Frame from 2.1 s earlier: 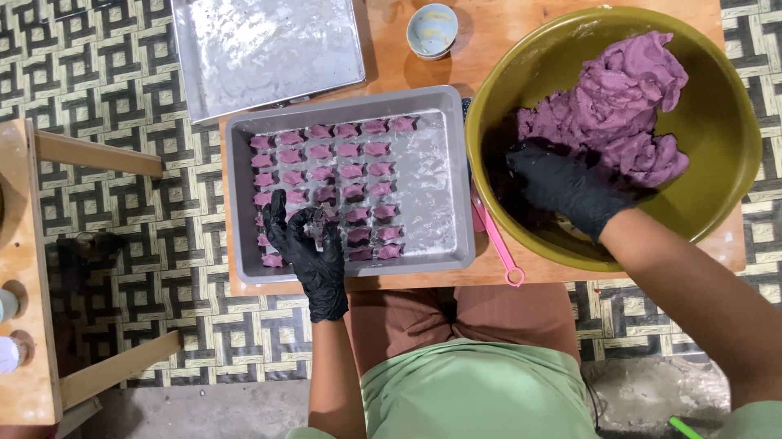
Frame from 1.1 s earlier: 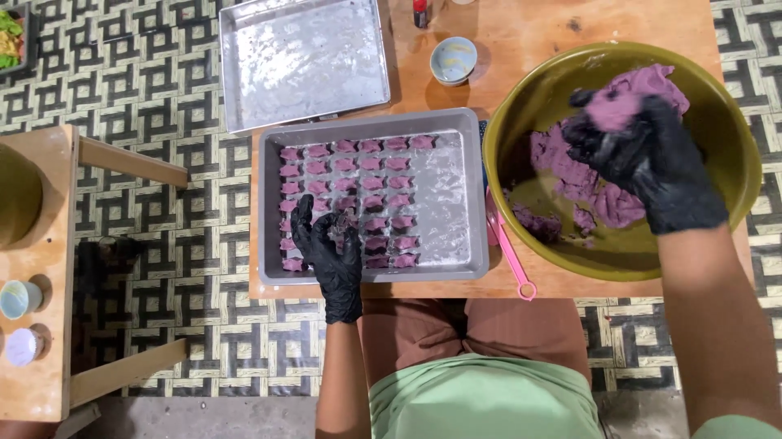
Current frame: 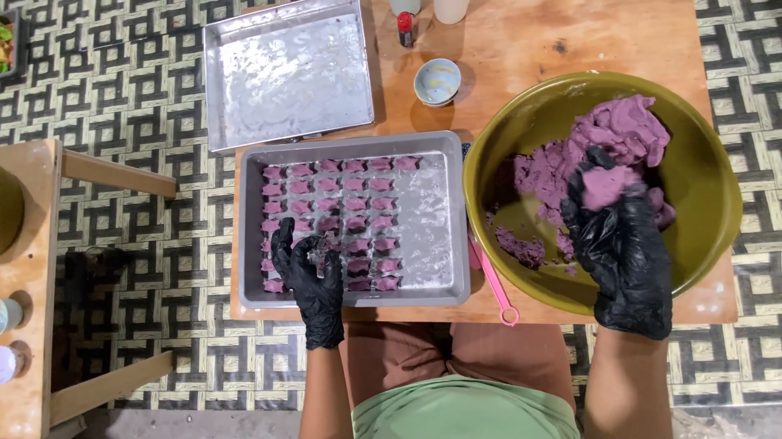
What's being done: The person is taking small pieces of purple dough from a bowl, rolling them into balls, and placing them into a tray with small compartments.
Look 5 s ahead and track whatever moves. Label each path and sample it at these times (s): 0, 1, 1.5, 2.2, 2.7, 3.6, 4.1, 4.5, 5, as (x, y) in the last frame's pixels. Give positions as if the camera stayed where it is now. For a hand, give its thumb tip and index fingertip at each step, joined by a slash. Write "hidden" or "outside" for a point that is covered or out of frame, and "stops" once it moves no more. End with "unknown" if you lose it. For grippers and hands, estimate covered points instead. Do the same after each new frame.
small metal cookie cutter: (319, 256) (323, 254) (323, 254) (322, 257) (388, 262) (419, 260) stops
small piece of purple dough: (607, 185) (636, 213) (593, 186) (588, 184) (655, 223) (586, 193) (617, 224) (610, 211) (617, 218)
left hand: (327, 249)/(316, 237) (330, 252)/(319, 237) (329, 250)/(319, 238) (329, 253)/(318, 239) (402, 256)/(394, 240) (426, 260)/(416, 243) stops
right hand: (635, 182)/(603, 156) (683, 180)/(641, 156) (628, 189)/(617, 167) (622, 186)/(602, 167) (689, 178)/(666, 220) (626, 187)/(586, 163) (641, 185)/(659, 209) (654, 182)/(639, 185) (643, 184)/(612, 176)

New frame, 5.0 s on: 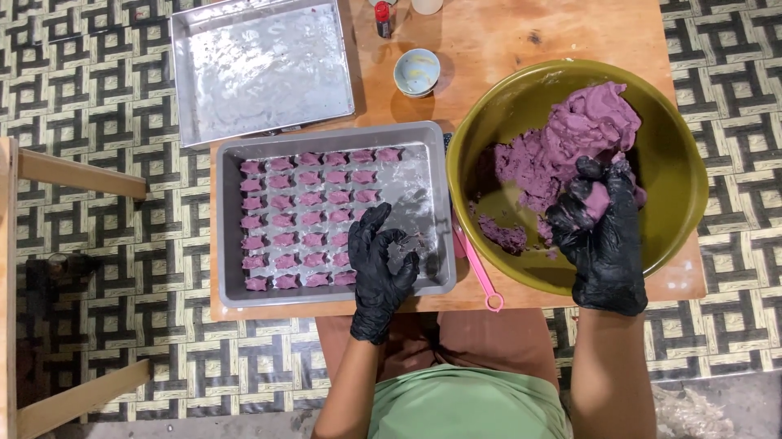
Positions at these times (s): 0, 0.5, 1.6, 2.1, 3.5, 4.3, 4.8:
small metal cookie cutter: (404, 246) (405, 245) (403, 244) (403, 244) (422, 242) (547, 201) (545, 197)
small piece of purple dough: (595, 201) (559, 180) (562, 183) (553, 182) (543, 185) stops
left hand: (411, 249)/(401, 233) (411, 249)/(402, 233) (409, 249)/(400, 233) (410, 249)/(400, 233) (437, 244)/(423, 222) (561, 213)/(538, 161) (553, 212)/(541, 173)
right hand: (619, 167)/(590, 161) (564, 178)/(551, 151) (563, 186)/(555, 175) (554, 183)/(550, 155) (563, 170)/(562, 155) (585, 167)/(562, 158) (577, 188)/(561, 172)

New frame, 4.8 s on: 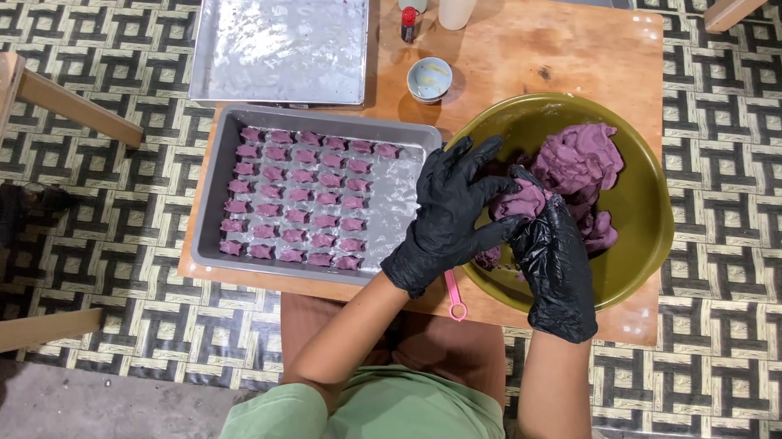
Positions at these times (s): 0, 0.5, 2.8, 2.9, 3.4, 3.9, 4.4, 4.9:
small metal cookie cutter: (512, 204) (511, 204) (515, 201) (515, 200) (517, 200) (521, 199) (520, 207) (505, 222)
small piece of purple dough: (520, 201) (522, 201) (527, 201) (529, 199) (530, 198) (533, 197) (533, 203) (520, 218)
left hand: (516, 219)/(513, 181) (525, 219)/(518, 153) (527, 213)/(522, 186) (526, 212)/(522, 185) (526, 209)/(521, 184) (526, 210)/(524, 183) (527, 214)/(526, 186) (516, 229)/(509, 194)
right hand: (546, 207)/(535, 190) (525, 211)/(530, 183) (583, 190)/(555, 167) (586, 193)/(553, 170) (589, 191)/(554, 175) (553, 195)/(541, 177) (553, 195)/(544, 184) (538, 202)/(526, 189)

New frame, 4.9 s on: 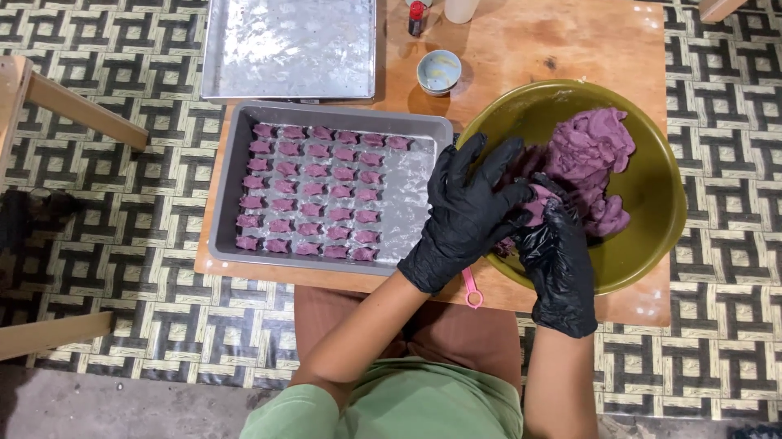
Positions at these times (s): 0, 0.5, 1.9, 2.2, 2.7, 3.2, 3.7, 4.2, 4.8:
small metal cookie cutter: (528, 205) (527, 203) (511, 195) (508, 196) (507, 176) (506, 185) (514, 195) (535, 193) (538, 194)
small piece of purple dough: (538, 204) (538, 202) (523, 191) (518, 192) (510, 176) (507, 184) (515, 194) (538, 191) (541, 192)
left hand: (539, 212)/(532, 177) (534, 217)/(531, 169) (517, 206)/(508, 148) (511, 205)/(507, 179) (505, 197)/(502, 159) (501, 199)/(498, 173) (514, 205)/(509, 173) (522, 208)/(518, 173) (525, 201)/(528, 178)
right hand: (556, 187)/(543, 175) (571, 189)/(543, 176) (512, 211)/(537, 163) (515, 215)/(535, 170) (518, 206)/(533, 169) (647, 191)/(692, 170) (521, 211)/(540, 177) (531, 202)/(549, 190) (535, 203)/(552, 191)

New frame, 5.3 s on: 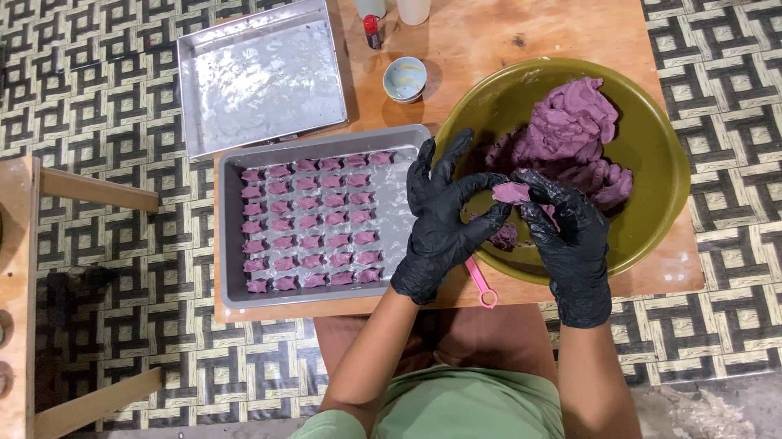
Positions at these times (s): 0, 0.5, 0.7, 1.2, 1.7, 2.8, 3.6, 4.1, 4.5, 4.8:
small metal cookie cutter: (510, 194) (512, 197) (512, 200) (505, 199) (409, 233) (356, 174) (348, 176) (353, 175) stops
small piece of purple dough: (511, 193) (513, 195) (514, 199) (507, 198) (409, 232) (357, 174) (349, 176) (354, 176) stops
left hand: (506, 203)/(502, 169) (506, 210)/(501, 177) (505, 211)/(501, 179) (500, 216)/(496, 184) (404, 245)/(396, 217) (361, 182)/(353, 168) (356, 182)/(351, 171) (358, 183)/(351, 166) (361, 171)/(335, 144) (364, 170)/(333, 143)
right hand: (518, 198)/(527, 182) (517, 196)/(532, 179) (505, 203)/(526, 185) (507, 203)/(523, 184) (417, 248)/(422, 219) (358, 180)/(351, 163) (349, 176)/(337, 167) (354, 177)/(347, 168) (361, 178)/(353, 169) (369, 178)/(360, 169)

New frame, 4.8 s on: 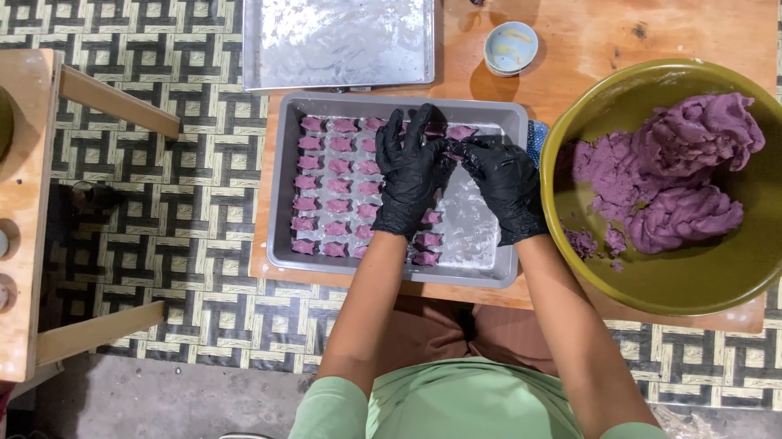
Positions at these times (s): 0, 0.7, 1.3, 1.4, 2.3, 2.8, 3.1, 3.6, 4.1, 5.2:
small metal cookie cutter: (452, 152) (453, 152) (455, 151) (455, 150) (456, 150) (458, 151) (457, 149) (405, 127) (386, 126) (402, 127)
left hand: (462, 149)/(437, 112) (457, 151)/(439, 114) (459, 155)/(445, 123) (456, 158)/(448, 139) (461, 157)/(443, 120) (458, 166)/(454, 140) (467, 149)/(448, 113) (426, 145)/(407, 120) (405, 133)/(382, 117) (423, 141)/(394, 118)
right hand: (467, 159)/(459, 148) (463, 157)/(462, 145) (457, 158)/(464, 148) (456, 159)/(460, 150) (466, 158)/(468, 140) (465, 159)/(463, 140) (464, 156)/(464, 137) (485, 138)/(483, 122) (465, 162)/(464, 140) (474, 208)/(470, 190)

